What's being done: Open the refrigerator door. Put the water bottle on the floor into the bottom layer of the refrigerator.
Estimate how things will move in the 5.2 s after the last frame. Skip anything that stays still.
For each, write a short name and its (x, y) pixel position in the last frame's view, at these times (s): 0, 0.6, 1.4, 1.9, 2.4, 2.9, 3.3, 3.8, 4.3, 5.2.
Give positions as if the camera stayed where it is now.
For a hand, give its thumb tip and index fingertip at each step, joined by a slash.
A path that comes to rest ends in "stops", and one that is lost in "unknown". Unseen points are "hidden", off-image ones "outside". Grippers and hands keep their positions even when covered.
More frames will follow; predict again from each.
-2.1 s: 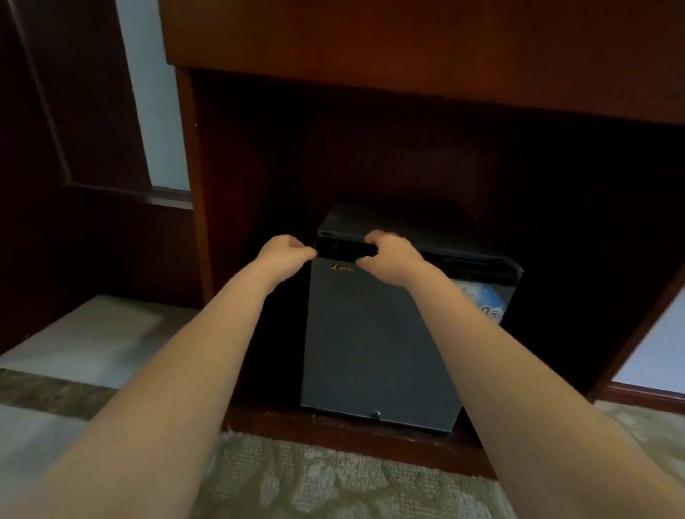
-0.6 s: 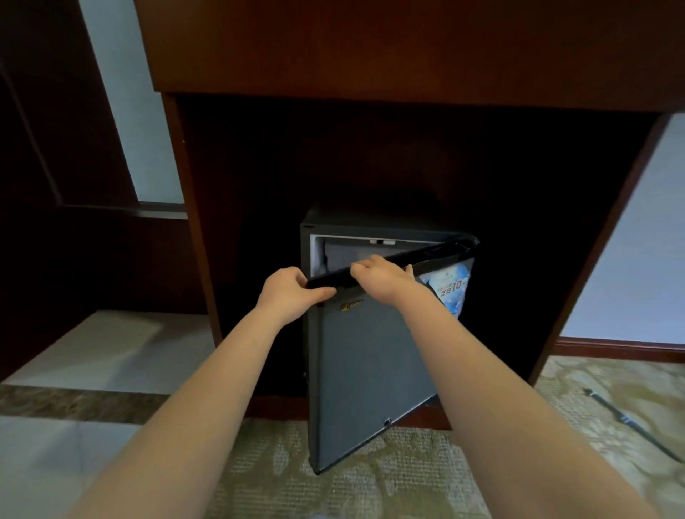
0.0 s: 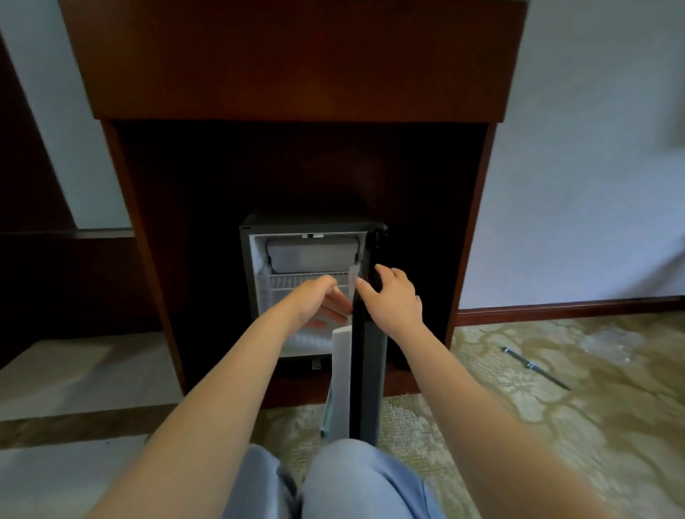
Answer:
mini fridge door: (362, 348) (415, 354) (443, 311) stops
left hand: (333, 284)/(354, 310) (479, 267)/(478, 273) (459, 276)/(453, 288) (342, 295)/(335, 308) (153, 374)/(151, 391) outside outside outside outside outside
right hand: (359, 275)/(378, 262) (495, 287)/(501, 278) (479, 295)/(474, 296) (369, 303)/(368, 308) (168, 391)/(173, 393) outside outside outside outside/(155, 512) outside

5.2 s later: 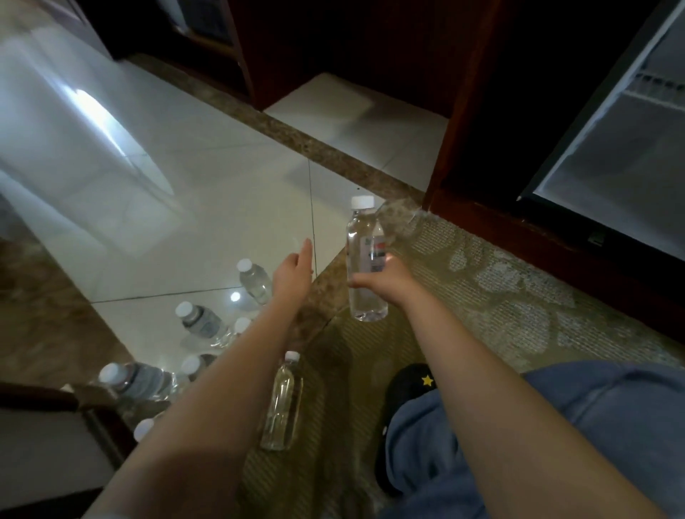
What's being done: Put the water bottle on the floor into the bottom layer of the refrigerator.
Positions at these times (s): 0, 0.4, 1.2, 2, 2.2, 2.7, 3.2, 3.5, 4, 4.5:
clear water bottle with white cap: (367, 260) (334, 304) (355, 310) (481, 218) (562, 192) outside outside outside outside (661, 174)
clear water bottle with white cap: (283, 403) (283, 403) (292, 392) (371, 258) (417, 215) outside outside outside (619, 154) (606, 155)
left hand: (309, 239)/(316, 263) (312, 351)/(296, 357) (310, 387)/(282, 373) (401, 244)/(360, 216) (458, 206)/(408, 174) outside outside outside (636, 162)/(609, 135) (616, 168)/(606, 146)
right hand: (344, 281)/(364, 258) (317, 326)/(334, 303) (340, 332)/(358, 317) (446, 242)/(473, 211) (513, 223)/(551, 182) outside outside outside (648, 181)/(684, 170) (621, 184)/(650, 176)

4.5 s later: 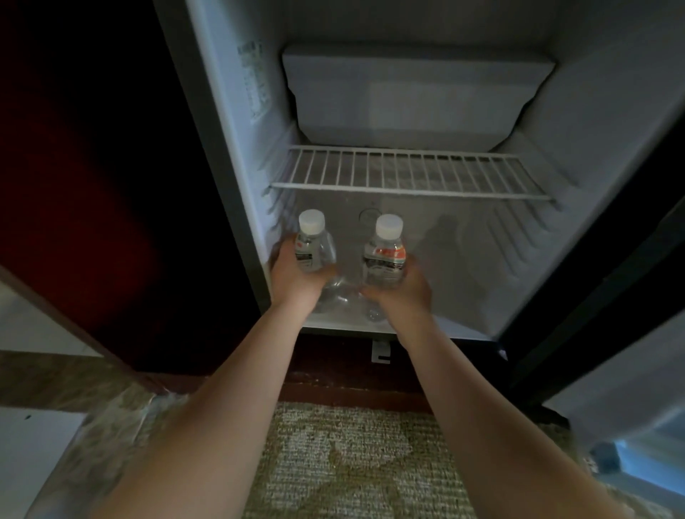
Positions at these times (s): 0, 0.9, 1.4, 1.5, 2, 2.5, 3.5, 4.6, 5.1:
clear water bottle with white cap: (384, 268) (381, 262) (368, 240) (366, 236) (361, 219) (360, 223) (343, 215) stops
clear water bottle with white cap: (316, 261) (313, 259) (317, 235) (317, 230) (315, 214) (314, 207) (308, 214) (308, 214) hidden
left hand: (340, 268)/(314, 243) (335, 276)/(308, 270) (330, 250)/(317, 250) (329, 243)/(317, 241) (326, 227)/(331, 229) (324, 221)/(340, 230) (337, 248)/(337, 258) outside unknown
right hand: (356, 288)/(382, 261) (390, 273)/(392, 273) (378, 253)/(375, 256) (374, 248)/(373, 251) (364, 235)/(362, 241) (344, 243)/(365, 229) (361, 248)/(356, 250) unknown

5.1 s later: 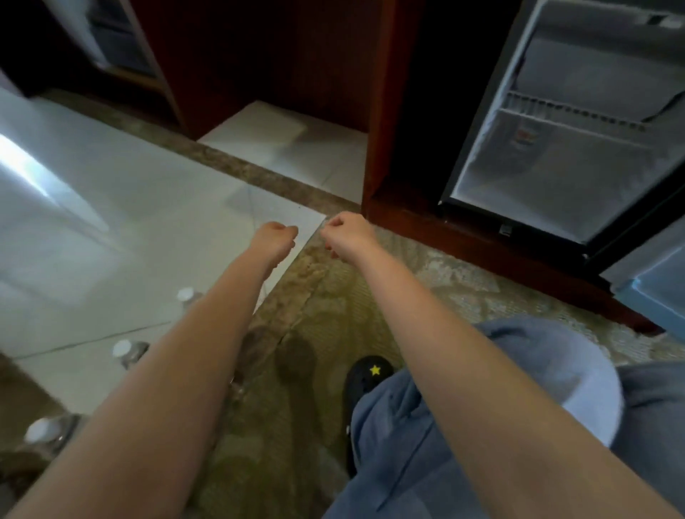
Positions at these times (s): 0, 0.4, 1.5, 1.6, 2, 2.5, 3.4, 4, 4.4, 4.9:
clear water bottle with white cap: hidden (209, 367) (236, 356) (253, 345) (282, 335) (229, 353) (270, 319) (450, 193) (562, 180) (574, 169)
clear water bottle with white cap: hidden hidden (145, 405) (145, 405) (145, 405) (147, 409) (210, 366) (372, 211) (492, 176) (533, 157)
left hand: (295, 229)/(297, 241) (230, 302)/(224, 301) (229, 336)/(225, 327) (245, 327)/(240, 317) (278, 310)/(277, 297) (163, 360)/(143, 363) (217, 345)/(205, 335) (377, 195)/(367, 182) (489, 153)/(482, 137) (527, 148)/(527, 138)
right hand: (322, 231)/(321, 235) (271, 292)/(274, 292) (280, 333)/(286, 323) (275, 345)/(283, 315) (269, 345)/(273, 309) (217, 364)/(223, 323) (260, 325)/(273, 284) (426, 196)/(453, 165) (532, 182)/(564, 159) (550, 177)/(576, 161)

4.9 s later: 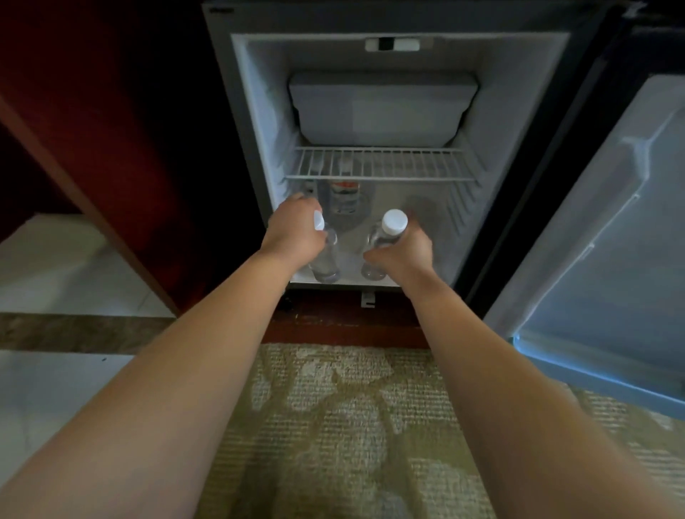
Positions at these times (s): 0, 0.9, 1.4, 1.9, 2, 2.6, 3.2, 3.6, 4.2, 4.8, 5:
clear water bottle with white cap: (382, 246) (376, 205) (375, 202) (376, 194) (375, 192) stops
clear water bottle with white cap: (323, 249) (329, 234) (330, 234) (329, 235) (330, 236) (367, 230) (403, 195) stops
left hand: (321, 228)/(318, 215) (330, 218)/(327, 204) (333, 219)/(331, 203) (333, 220)/(332, 202) (333, 221)/(333, 204) (371, 214)/(368, 187) (378, 221)/(363, 202) (385, 222)/(367, 203) (360, 219)/(356, 220) (349, 253)/(348, 260) (286, 294)/(301, 313)
right hand: (366, 252)/(389, 222) (361, 209)/(386, 189) (361, 221)/(375, 224) (356, 223)/(373, 215) (365, 223)/(375, 216) (354, 250)/(370, 230) (380, 211)/(404, 203) (385, 215)/(401, 206) (383, 226)/(382, 235) (406, 272)/(409, 282) (382, 312)/(382, 344)

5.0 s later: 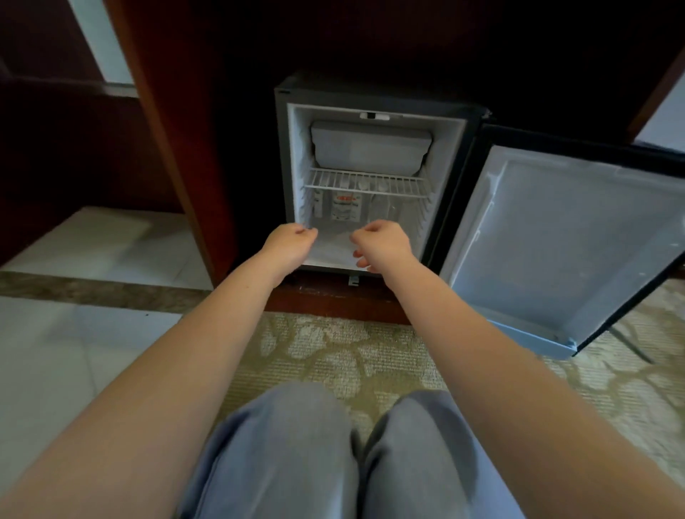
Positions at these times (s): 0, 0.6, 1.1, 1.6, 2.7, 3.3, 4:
clear water bottle with white cap: hidden outside outside outside (54, 496) outside outside
left hand: (315, 225)/(320, 238) (89, 384)/(104, 392) outside (3, 487)/outside (44, 477)/(41, 460) outside outside
right hand: (357, 234)/(356, 243) (124, 368)/(126, 382) (9, 485)/(28, 476) (61, 466)/(75, 461) outside/(56, 458) outside outside/(1, 500)

